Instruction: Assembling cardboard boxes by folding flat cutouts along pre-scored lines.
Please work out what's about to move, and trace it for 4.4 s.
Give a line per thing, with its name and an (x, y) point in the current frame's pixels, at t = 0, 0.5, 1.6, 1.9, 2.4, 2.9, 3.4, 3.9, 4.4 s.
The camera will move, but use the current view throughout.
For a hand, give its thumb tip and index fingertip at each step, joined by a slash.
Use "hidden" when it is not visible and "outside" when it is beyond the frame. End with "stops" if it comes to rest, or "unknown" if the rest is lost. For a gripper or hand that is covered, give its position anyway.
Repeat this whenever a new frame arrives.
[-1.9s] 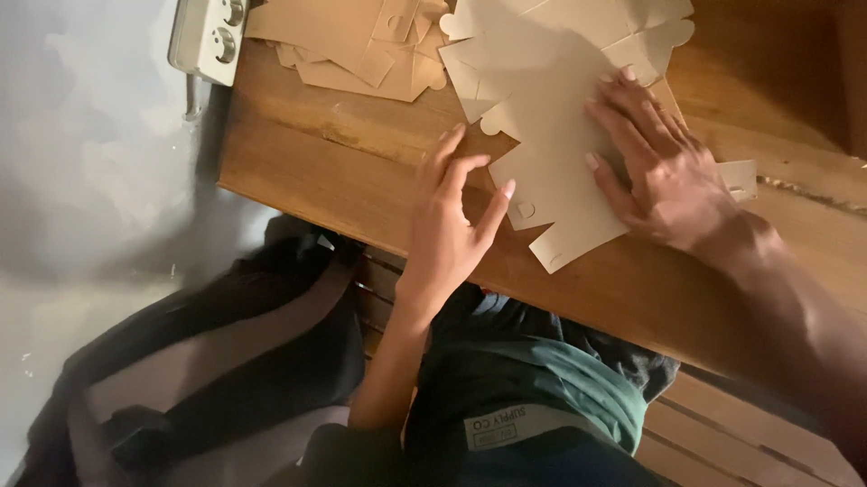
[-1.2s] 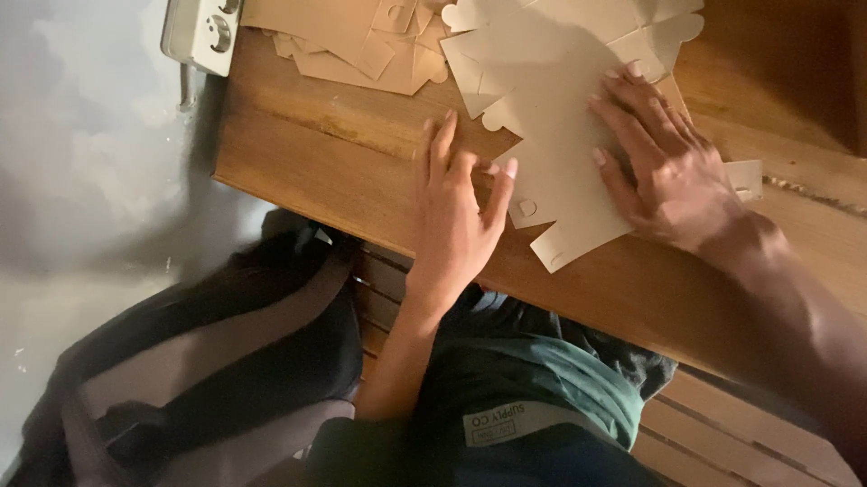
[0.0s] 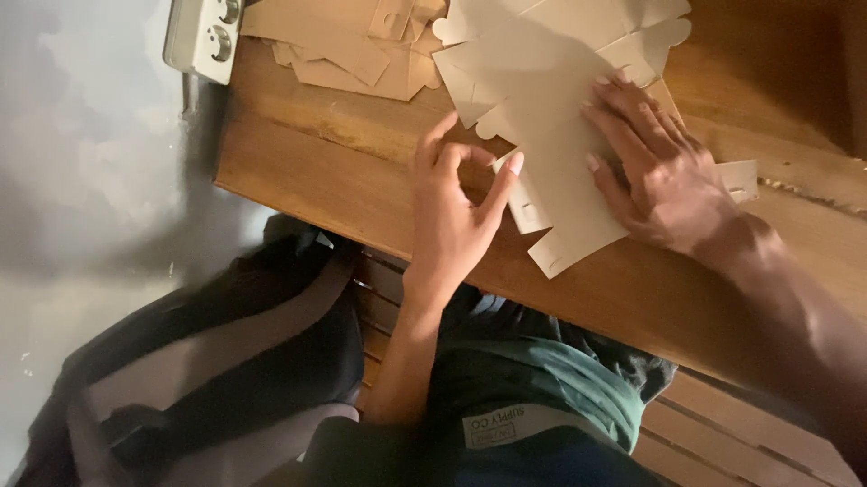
flat cardboard box cutout, brown and white: (566, 104) (567, 107) (602, 68) (602, 69) (603, 69) (604, 68) (601, 66) (595, 67) (607, 73)
left hand: (515, 164)/(489, 171) (537, 174)/(551, 167) (569, 142)/(593, 104) (575, 137)/(601, 82) (576, 138)/(596, 89) (574, 136)/(591, 89) (572, 135)/(600, 72) (575, 131)/(600, 62) (573, 135)/(598, 69)
right hand: (592, 157)/(585, 104) (563, 194)/(580, 99) (567, 164)/(630, 77) (542, 141)/(608, 49) (568, 168)/(634, 74) (587, 198)/(686, 98) (547, 157)/(629, 54) (538, 132)/(608, 29) (582, 182)/(664, 95)

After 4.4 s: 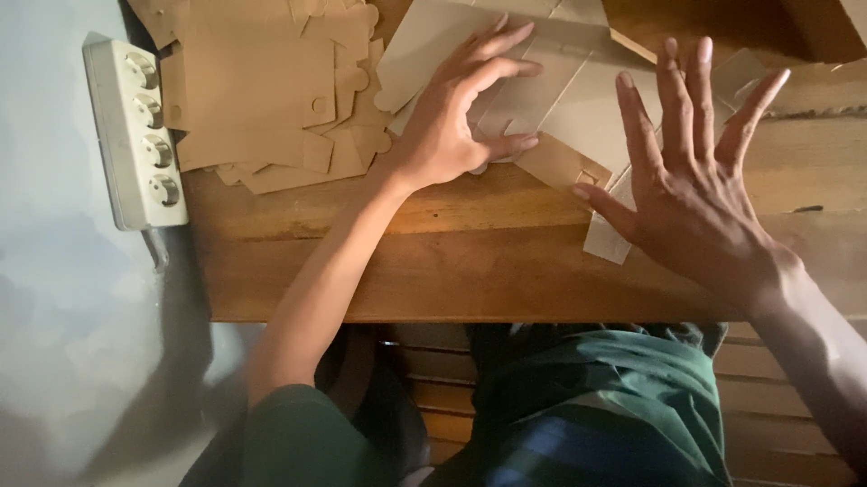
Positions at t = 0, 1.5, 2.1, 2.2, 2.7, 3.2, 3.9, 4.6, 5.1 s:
flat cardboard box cutout, brown and white: (551, 76) (544, 81) (557, 76) (556, 76) (544, 81) (544, 81) (557, 84) (597, 133) (570, 187)
left hand: (542, 144)/(540, 74) (540, 142)/(543, 76) (542, 138)/(542, 78) (542, 138)/(542, 78) (541, 141)/(537, 76) (545, 145)/(534, 41) (541, 187)/(572, 143) (407, 139)/(390, 107) (429, 162)/(437, 147)
right hand: (570, 184)/(620, 81) (525, 164)/(575, 50) (592, 188)/(674, 70) (593, 192)/(673, 72) (529, 161)/(578, 61) (514, 162)/(560, 48) (688, 145)/(718, 61) (769, 169)/(699, 184) (682, 77)/(677, 94)

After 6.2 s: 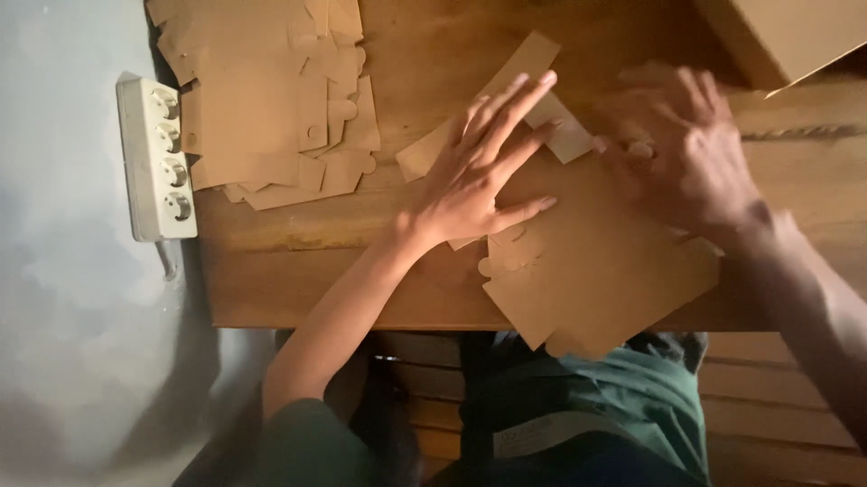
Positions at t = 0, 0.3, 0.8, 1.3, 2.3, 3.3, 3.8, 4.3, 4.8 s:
flat cardboard box cutout, brown and white: (569, 216) (564, 215) (563, 214) (566, 215) (564, 213) (566, 213) (565, 211) (552, 208) (547, 209)
left hand: (560, 201)/(567, 120) (552, 199)/(552, 130) (553, 199)/(545, 138) (553, 195)/(539, 141) (549, 192)/(546, 139) (542, 183)/(535, 147) (543, 193)/(536, 152) (453, 245)/(410, 208) (479, 248)/(423, 189)
right hand: (600, 134)/(598, 107) (583, 139)/(602, 69) (552, 95)/(572, 25) (540, 83)/(566, 9) (566, 119)/(594, 32) (566, 113)/(595, 32) (587, 138)/(616, 59) (555, 90)/(564, 16) (548, 64)/(532, 71)

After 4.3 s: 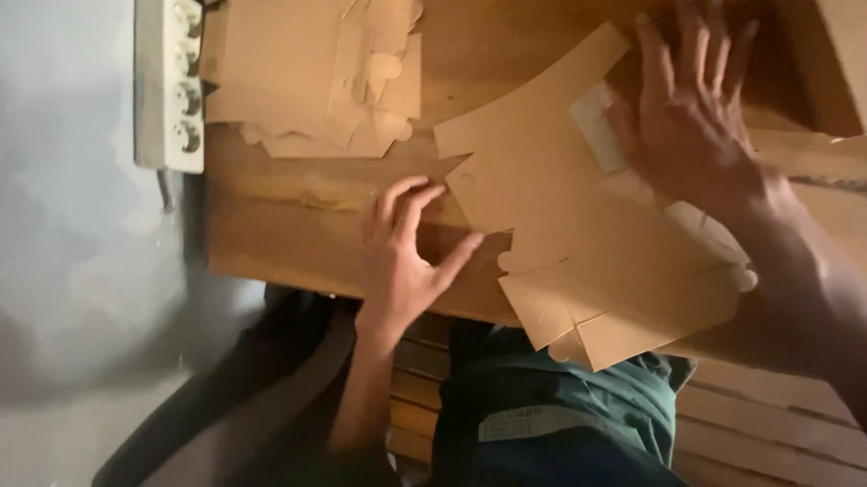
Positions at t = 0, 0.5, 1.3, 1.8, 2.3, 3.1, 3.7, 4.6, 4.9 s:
left hand: (480, 237)/(441, 191) (509, 246)/(465, 175) (529, 174)/(499, 115) (512, 114)/(476, 60) (516, 107)/(480, 48) (512, 131)/(477, 70) (517, 140)/(479, 82) (512, 114)/(475, 57) (509, 106)/(482, 46)
right hand: (616, 94)/(645, 17) (615, 66)/(597, 70) (556, 136)/(543, 100) (548, 131)/(528, 112) (553, 135)/(540, 105) (547, 137)/(544, 106) (553, 138)/(545, 109) (554, 135)/(545, 107) (550, 137)/(539, 105)

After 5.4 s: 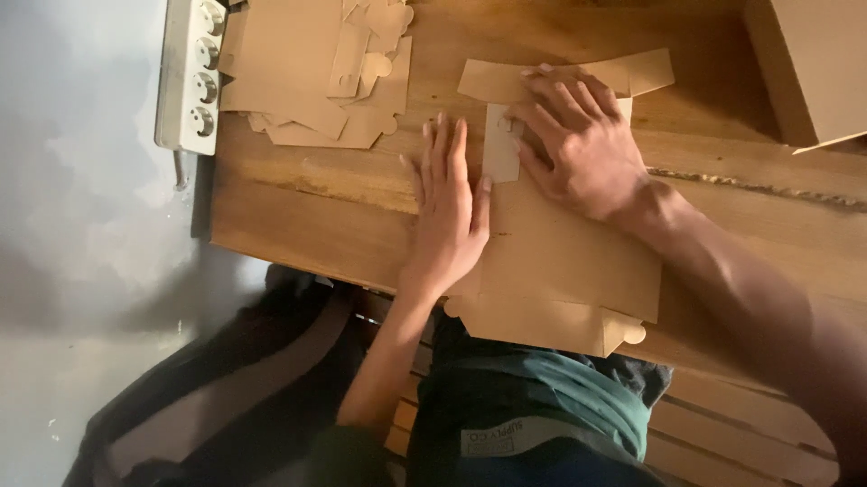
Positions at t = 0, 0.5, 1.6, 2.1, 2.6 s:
flat cardboard box cutout, brown and white: (561, 221) (560, 221) (562, 222) (492, 121) (546, 109)
left hand: (485, 179)/(463, 122) (482, 176)/(448, 120) (510, 189)/(467, 122) (413, 71)/(415, 51) (527, 212)/(548, 200)
right hand: (518, 139)/(517, 108) (523, 140)/(513, 112) (550, 147)/(539, 88) (642, 119)/(647, 101) (776, 43)/(727, 40)

